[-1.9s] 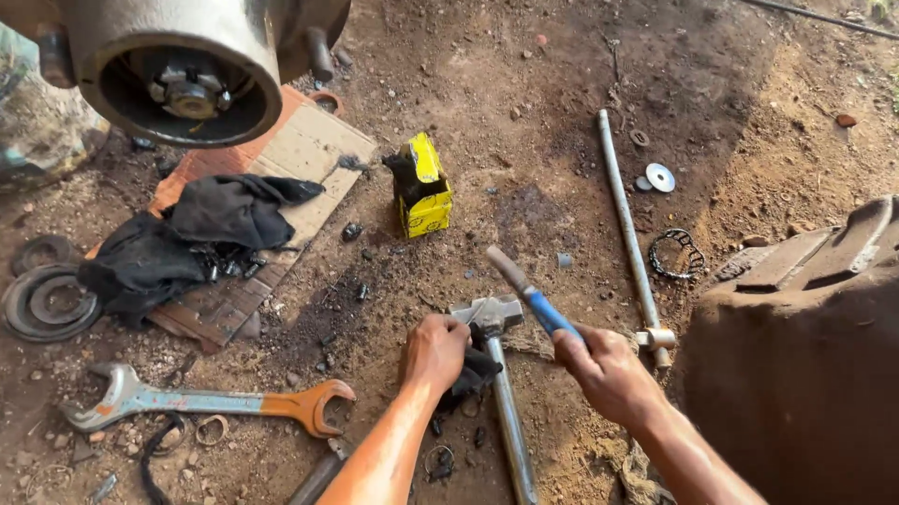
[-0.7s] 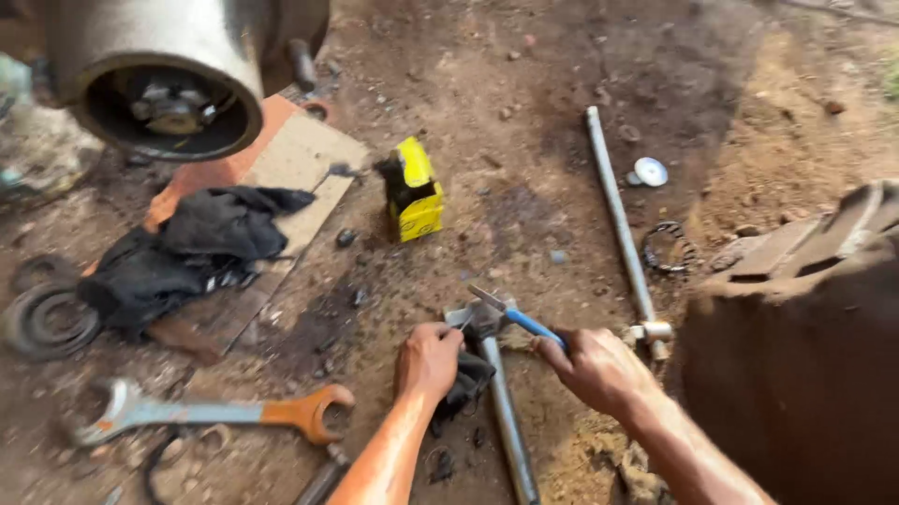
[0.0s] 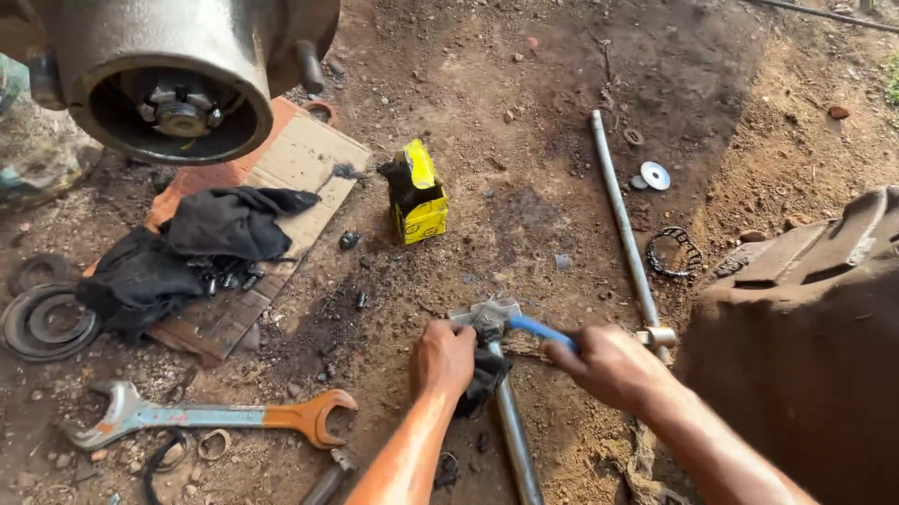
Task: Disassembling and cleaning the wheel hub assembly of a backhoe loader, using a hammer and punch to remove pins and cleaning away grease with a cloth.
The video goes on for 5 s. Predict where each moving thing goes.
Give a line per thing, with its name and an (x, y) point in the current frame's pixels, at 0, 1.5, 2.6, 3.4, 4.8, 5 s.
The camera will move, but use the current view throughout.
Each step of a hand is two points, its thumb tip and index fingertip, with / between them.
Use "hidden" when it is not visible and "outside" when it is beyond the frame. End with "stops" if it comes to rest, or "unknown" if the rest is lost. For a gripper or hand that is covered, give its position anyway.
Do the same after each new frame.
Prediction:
left hand: (468, 329)/(464, 332) (475, 325)/(466, 327) (466, 333)/(469, 335) (469, 326)/(469, 341) (471, 344)/(460, 345) (478, 347)/(459, 353)
right hand: (554, 337)/(555, 349) (556, 341)/(553, 327) (548, 352)/(562, 376) (545, 352)/(549, 356) (548, 344)/(547, 325) (548, 345)/(567, 371)

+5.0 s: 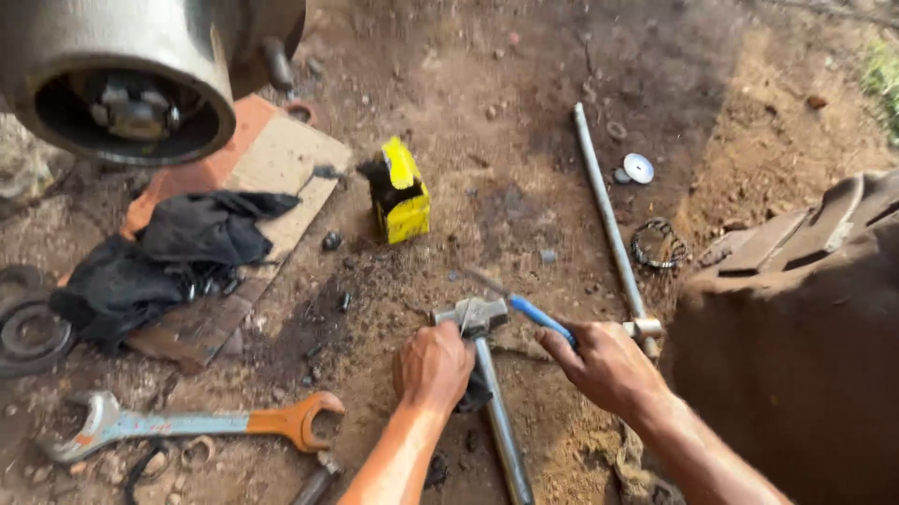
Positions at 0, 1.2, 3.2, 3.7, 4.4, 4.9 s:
blue-handled pliers: (524, 306) (519, 312) hidden outside stops
thin metal cotter pin: (462, 321) hidden hidden hidden (522, 488) (474, 395)

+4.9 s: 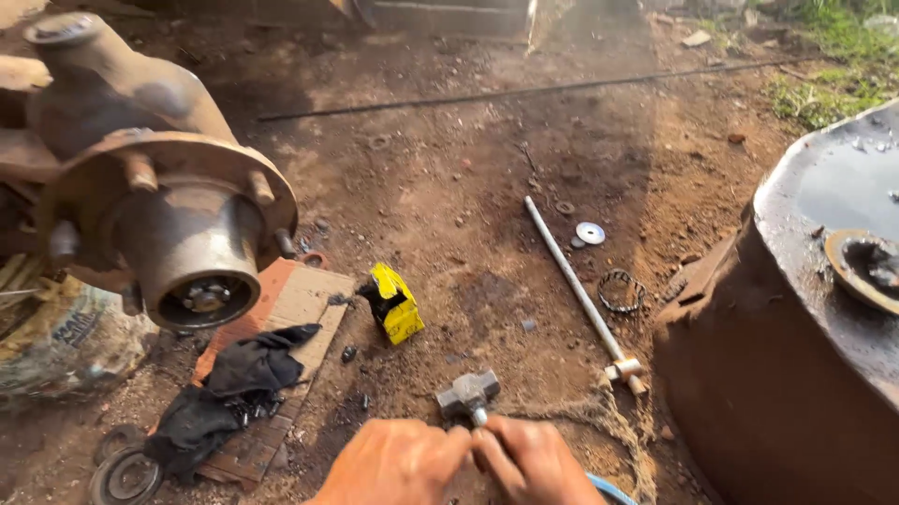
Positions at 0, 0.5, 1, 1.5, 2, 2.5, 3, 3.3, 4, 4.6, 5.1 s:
black cloth rag: hidden (339, 427) (345, 431) (357, 437) (361, 438) (389, 405) (404, 361) (417, 361) (369, 378) (447, 402) (386, 427)
thin metal cotter pin: (428, 450) (345, 353) (363, 366) (380, 378) (376, 357) (345, 301) hidden hidden hidden hidden hidden
left hand: (456, 465)/(445, 453) (339, 356)/(334, 346) (343, 349)/(343, 365) (369, 373)/(367, 376) (368, 367)/(366, 370) (349, 321)/(358, 335) (328, 314)/(342, 344) (370, 370)/(377, 381) (340, 387)/(350, 392) (288, 398)/(284, 430) (350, 435)/(344, 427)
right hand: (479, 448)/(484, 454) (349, 346)/(358, 368) (358, 342)/(368, 346) (383, 369)/(391, 383) (388, 347)/(390, 355) (358, 361)/(342, 360) (376, 345)/(382, 352) (381, 330)/(385, 327) (361, 413)/(330, 357) (418, 407)/(412, 383) (345, 441)/(350, 401)

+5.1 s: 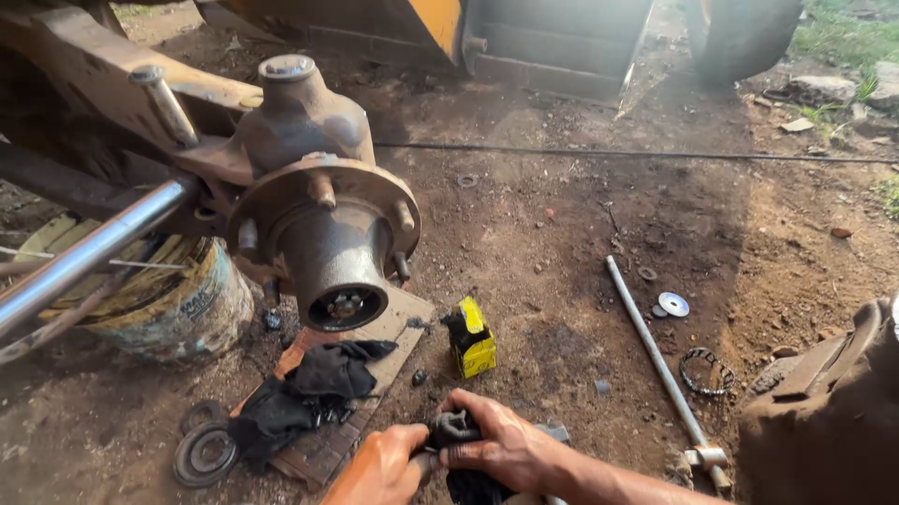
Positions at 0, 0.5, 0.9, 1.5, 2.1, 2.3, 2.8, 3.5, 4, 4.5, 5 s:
steel-handled sledge hammer: (553, 438) (553, 438) (553, 438) (553, 438) (553, 438) (553, 438) (553, 438) (553, 438) (553, 438) (568, 469) (460, 324)
black cloth rag: (464, 456) (494, 468) (463, 463) (470, 461) (474, 461) (475, 463) (433, 449) (413, 455) outside stops
thin metal cotter pin: hidden (419, 429) (330, 325) hidden hidden hidden hidden hidden hidden (376, 278) (369, 272)
left hand: (433, 456)/(425, 447) (395, 422)/(393, 442) (330, 309)/(323, 306) (371, 270)/(366, 261) (376, 274)/(371, 266) (378, 276)/(375, 267) (374, 285)/(369, 271) (374, 281)/(366, 270) (381, 283)/(373, 273) (380, 282)/(377, 271) (369, 280)/(360, 267)
right hand: (442, 460)/(446, 422) (464, 447)/(466, 420) (445, 462)/(431, 404) (454, 467)/(435, 408) (458, 465)/(442, 407) (461, 467)/(445, 410) (531, 438)/(547, 446) (455, 450)/(424, 441) (509, 504)/(534, 494) outside (502, 329)/(497, 366)

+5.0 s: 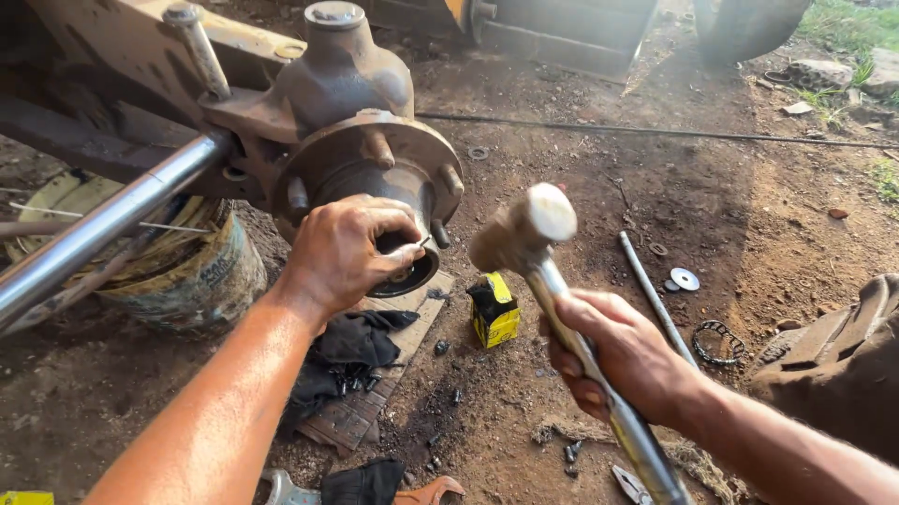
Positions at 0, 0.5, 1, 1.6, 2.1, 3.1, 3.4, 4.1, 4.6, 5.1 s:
steel-handled sledge hammer: (552, 292) (527, 265) (538, 270) (536, 252) (518, 255) (463, 307) (453, 303) (466, 306) stops
left hand: (423, 250)/(412, 236) (422, 251)/(418, 231) (405, 251)/(417, 227) (396, 255)/(414, 214) stops
right hand: (563, 300)/(552, 337) (526, 272)/(515, 314) (530, 277)/(525, 321) (537, 258)/(521, 304) (528, 273)/(517, 318) (513, 320)/(508, 365) (497, 307)/(503, 353) stops

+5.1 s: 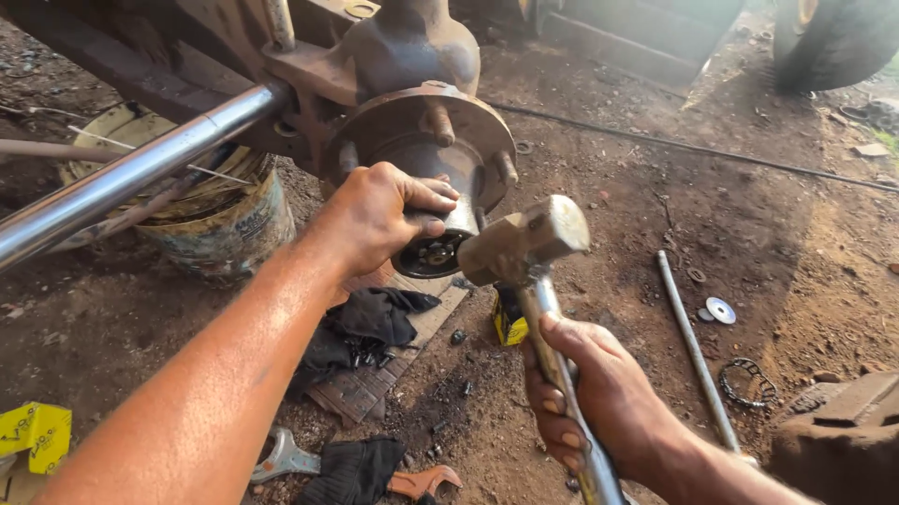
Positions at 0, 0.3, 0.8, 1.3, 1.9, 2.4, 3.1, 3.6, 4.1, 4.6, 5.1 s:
blue-handled pliers: outside outside outside outside outside outside outside outside outside (627, 427) (572, 502)
steel-handled sledge hammer: (542, 309) (518, 301) (511, 297) (503, 306) (548, 456) (531, 504) stops
left hand: (441, 234)/(458, 199) (442, 234)/(459, 200) (440, 238)/(457, 202) (444, 238)/(461, 200) (401, 270)/(396, 267) (416, 304)/(409, 299) (410, 300)/(406, 288) (408, 304)/(403, 280) (418, 323)/(407, 268) (406, 327)/(407, 271) (409, 334)/(411, 277)
right hand: (547, 315)/(538, 363) (534, 317)/(527, 361) (533, 316)/(521, 358) (528, 323)/(522, 370) (561, 493)/(570, 492) unknown

